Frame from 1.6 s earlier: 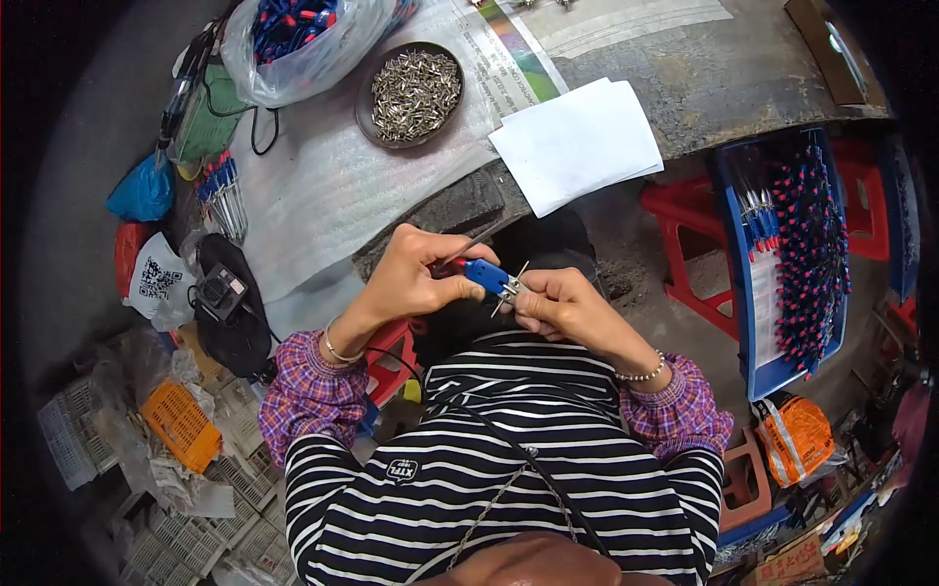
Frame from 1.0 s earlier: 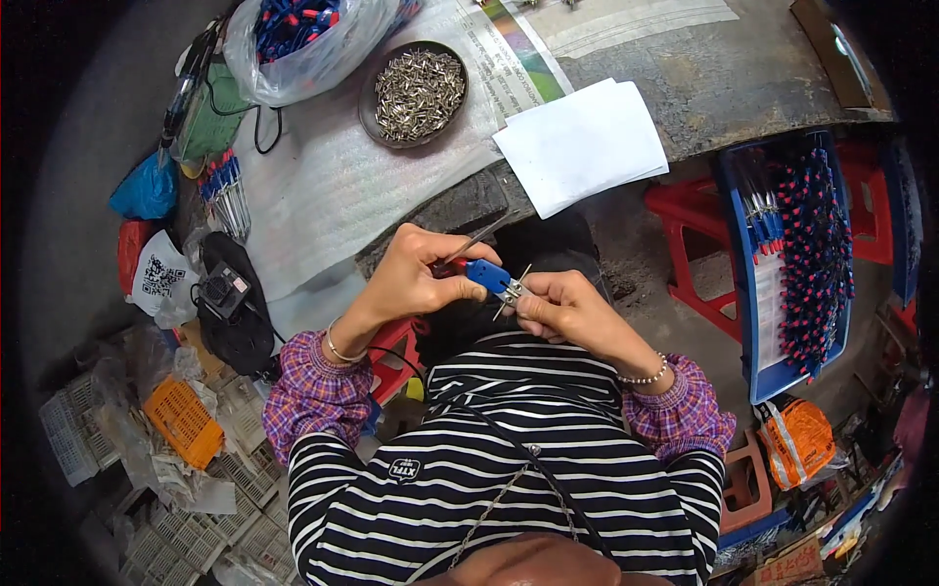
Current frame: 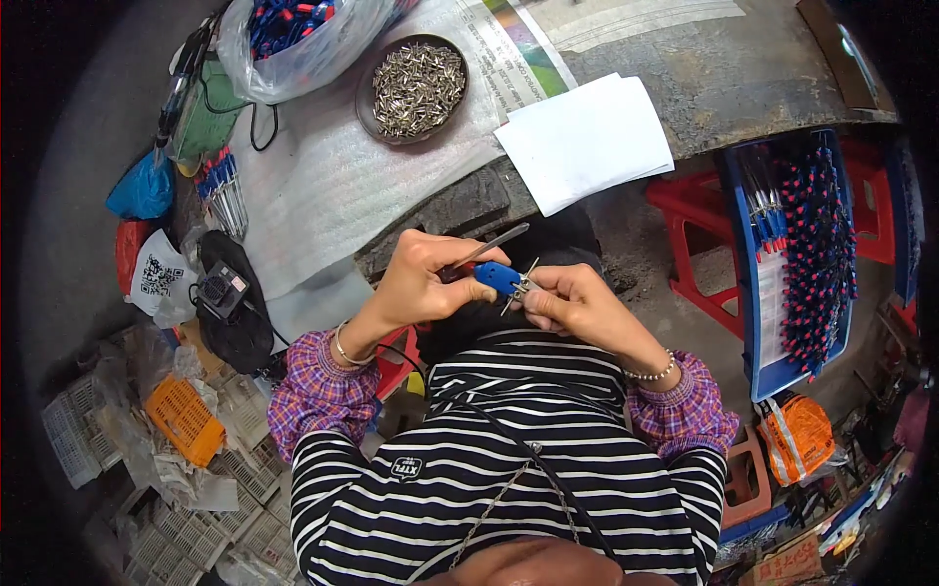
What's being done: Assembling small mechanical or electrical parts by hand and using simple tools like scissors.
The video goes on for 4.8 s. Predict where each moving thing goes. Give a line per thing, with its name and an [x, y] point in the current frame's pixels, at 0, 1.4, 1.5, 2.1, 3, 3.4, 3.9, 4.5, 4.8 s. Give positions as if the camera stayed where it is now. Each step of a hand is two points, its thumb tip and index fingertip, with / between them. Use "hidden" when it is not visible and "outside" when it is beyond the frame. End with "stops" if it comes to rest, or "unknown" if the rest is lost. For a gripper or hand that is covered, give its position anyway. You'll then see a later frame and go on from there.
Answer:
red-handled screwdriver: [471, 256] [460, 251] [460, 251] [460, 253] [387, 126] [408, 74] [357, 81] [356, 133] [450, 186]
metal drawing compass with blue and red head: [519, 287] [515, 291] [515, 291] [513, 294] [526, 298] [530, 296] [542, 273] [545, 255] [536, 257]
left hand: [491, 293]/[499, 261] [484, 297]/[491, 263] [485, 298]/[492, 263] [484, 300]/[490, 265] [409, 166]/[411, 126] [423, 94]/[420, 82] [392, 87]/[400, 77] [408, 142]/[412, 132] [486, 234]/[491, 223]
right hand: [525, 301]/[519, 312] [520, 304]/[516, 317] [520, 304]/[516, 316] [516, 306]/[512, 320] [527, 312]/[533, 325] [531, 306]/[531, 309] [540, 286]/[538, 300] [544, 273]/[530, 272] [534, 271]/[522, 278]

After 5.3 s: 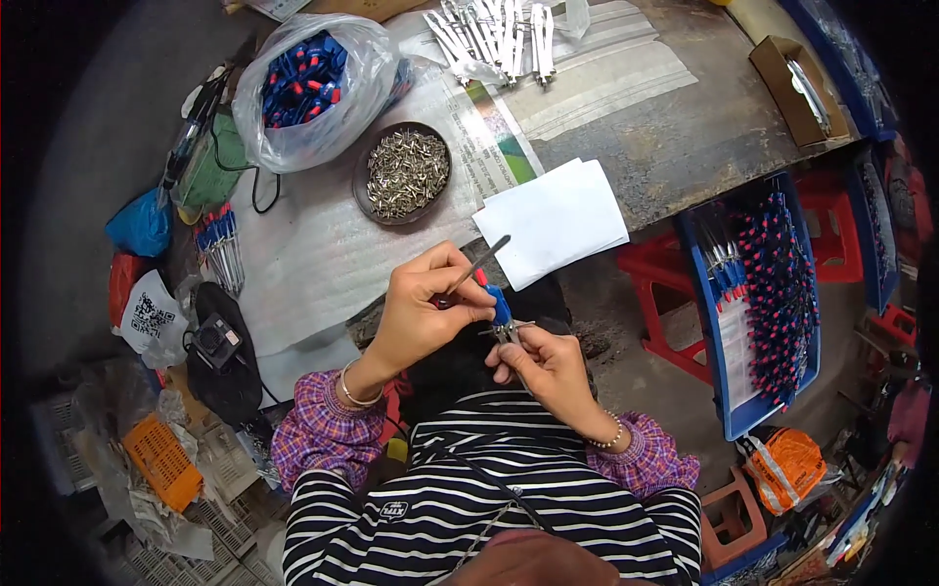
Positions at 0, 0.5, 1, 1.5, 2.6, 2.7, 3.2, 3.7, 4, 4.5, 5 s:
red-handled screwdriver: [464, 277] [460, 268] [454, 269] [375, 175] [342, 176] [348, 171] [351, 182] [475, 265] [485, 274] [502, 292] [480, 263]
metal drawing compass with blue and red head: [506, 331] [504, 337] [502, 340] [521, 332] [495, 326] [496, 326] [508, 323] [522, 320] [521, 323] stops
left hand: [488, 312]/[488, 298] [491, 329]/[492, 296] [486, 332]/[489, 302] [384, 195]/[379, 173] [372, 182]/[370, 180] [376, 181]/[378, 171] [381, 185]/[385, 179] [488, 299]/[489, 290] [492, 299]/[493, 289] [486, 303]/[488, 294] [498, 309]/[498, 275]
right hand: [501, 348]/[493, 351] [507, 354]/[498, 334] [505, 357]/[497, 356] [520, 350]/[510, 349] [494, 339]/[487, 350] [497, 338]/[488, 347] [507, 338]/[500, 354] [520, 338]/[508, 338] [518, 339]/[508, 340] [520, 339]/[512, 354] [523, 344]/[513, 354]

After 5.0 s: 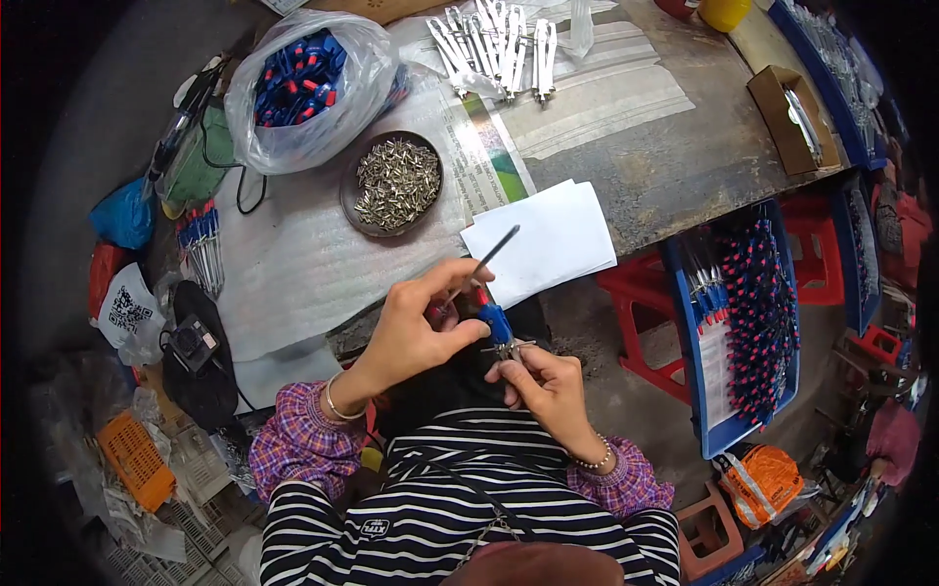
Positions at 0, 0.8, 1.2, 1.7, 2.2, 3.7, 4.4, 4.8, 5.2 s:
red-handled screwdriver: [467, 280] [449, 228] [463, 322] [500, 270] [467, 278] [199, 212] [231, 207] [245, 246] [262, 245]
metal drawing compass with blue and red head: [506, 349] [542, 311] [538, 307] [535, 305] [532, 308] [219, 241] [223, 241] stops
left hand: [482, 328]/[484, 293] [488, 249]/[501, 240] [519, 307]/[535, 302] [531, 287]/[540, 279] [505, 291]/[515, 283] [213, 216]/[216, 209] [242, 228]/[232, 208] [255, 260]/[246, 239] [263, 266]/[255, 248]
right hand: [506, 363]/[495, 372] [539, 322]/[525, 330] [527, 318]/[513, 323] [526, 318]/[512, 325] [526, 317]/[512, 322] [484, 356]/[474, 340] [492, 359]/[483, 347] [556, 328]/[547, 310] [550, 281]/[538, 243]

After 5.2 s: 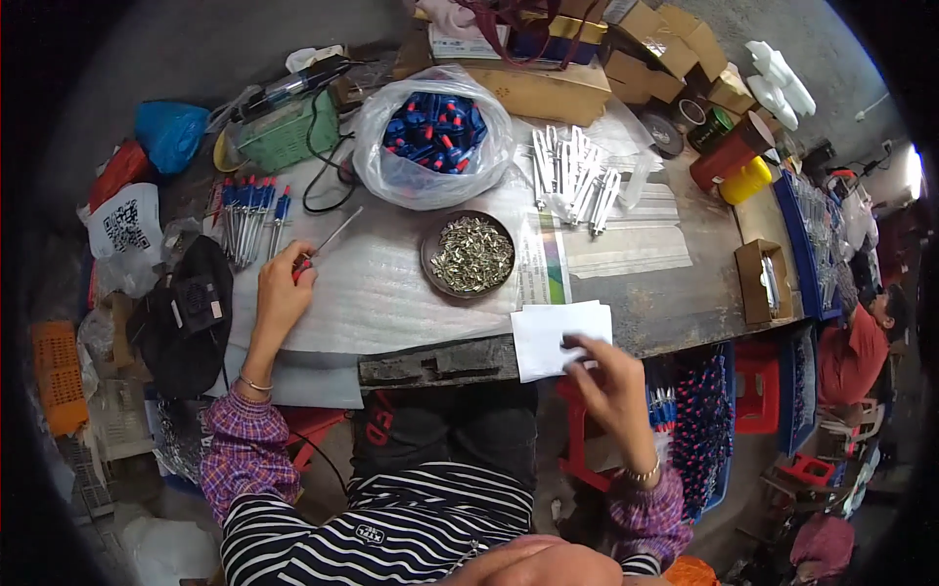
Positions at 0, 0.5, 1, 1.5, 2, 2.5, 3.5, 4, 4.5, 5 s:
red-handled screwdriver: [318, 248] [386, 202] [385, 227] [390, 239] [390, 233] [456, 284] [525, 335] stops
bare metal compass body: hidden hidden hidden [558, 178] [567, 174] [567, 335] [519, 392] [513, 390] [528, 392] [525, 394]
left hand: [310, 268]/[310, 247] [375, 217]/[389, 195] [368, 239]/[387, 219] [371, 247]/[393, 228] [374, 243]/[395, 225] [472, 306]/[491, 294] [529, 363]/[532, 359] [523, 363]/[524, 355] [534, 368]/[542, 351] [529, 372]/[537, 357]
right hand: [573, 368]/[573, 339] [489, 224]/[471, 194] [582, 167]/[580, 150] [539, 166]/[552, 156] [562, 163]/[572, 151] [560, 335]/[570, 296] [508, 408]/[505, 383] [504, 409]/[500, 386] [520, 405]/[512, 389] [517, 410]/[507, 393]

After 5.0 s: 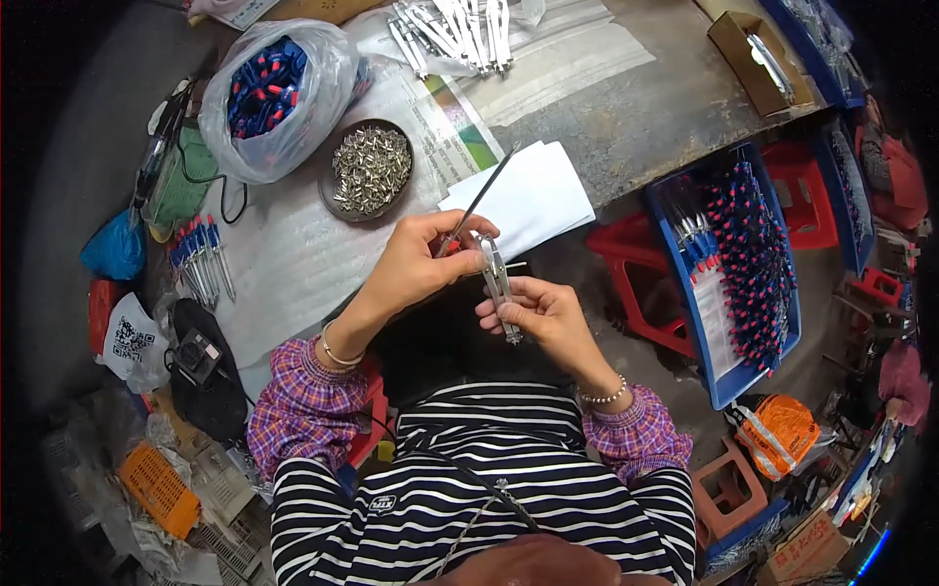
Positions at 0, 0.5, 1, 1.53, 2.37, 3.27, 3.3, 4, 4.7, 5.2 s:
red-handled screwdriver: [458, 227] [460, 222] [436, 241] [462, 236] [458, 231] [459, 240] [460, 240] [458, 242] [464, 244] [471, 244]
bare metal compass body: [499, 286] [497, 287] [491, 339] [500, 311] [495, 304] [496, 311] [496, 311] [495, 312] [497, 310] [503, 313]
left hand: [485, 261]/[492, 238] [486, 256]/[488, 240] [462, 281]/[467, 276] [481, 275]/[490, 256] [479, 273]/[488, 248] [487, 275]/[486, 266] [486, 275]/[485, 265] [483, 281]/[487, 257] [486, 287]/[491, 267] [487, 292]/[491, 273]
right hand: [501, 306]/[486, 290] [497, 307]/[483, 292] [501, 323]/[462, 337] [495, 322]/[484, 313] [493, 313]/[480, 305] [501, 325]/[478, 320] [500, 326]/[479, 319] [496, 322]/[476, 316] [497, 326]/[481, 329] [501, 328]/[482, 335]

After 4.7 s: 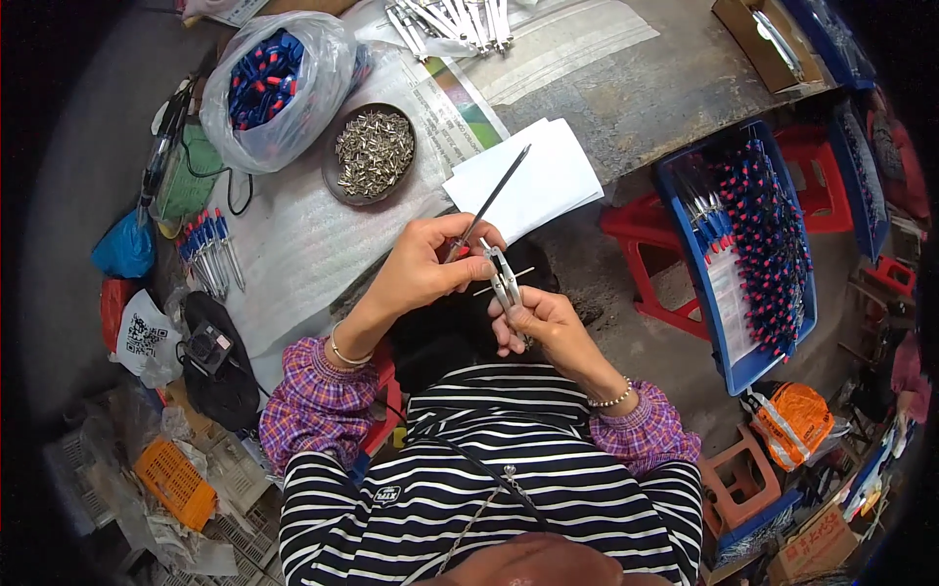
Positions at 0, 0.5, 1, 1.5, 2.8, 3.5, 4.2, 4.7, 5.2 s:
red-handled screwdriver: [471, 227] [479, 227] [419, 169] [363, 294] [465, 281] [455, 233] [462, 237] [465, 235] [478, 242]
bare metal compass body: [506, 293] [512, 296] [543, 260] [535, 251] [504, 313] [498, 293] [497, 303] [498, 290] [496, 289]
left hand: [495, 269]/[499, 250] [496, 275]/[500, 255] [453, 183]/[458, 160] [487, 256]/[495, 240] [445, 286]/[470, 280] [471, 277]/[483, 252] [474, 278]/[471, 272] [483, 260]/[482, 261] [498, 283]/[490, 281]
right hand: [507, 309]/[491, 313] [511, 311]/[492, 319] [541, 271]/[545, 272] [540, 271]/[549, 269] [496, 322]/[488, 314] [499, 307]/[486, 300] [493, 320]/[476, 308] [495, 309]/[475, 308] [492, 310]/[478, 314]

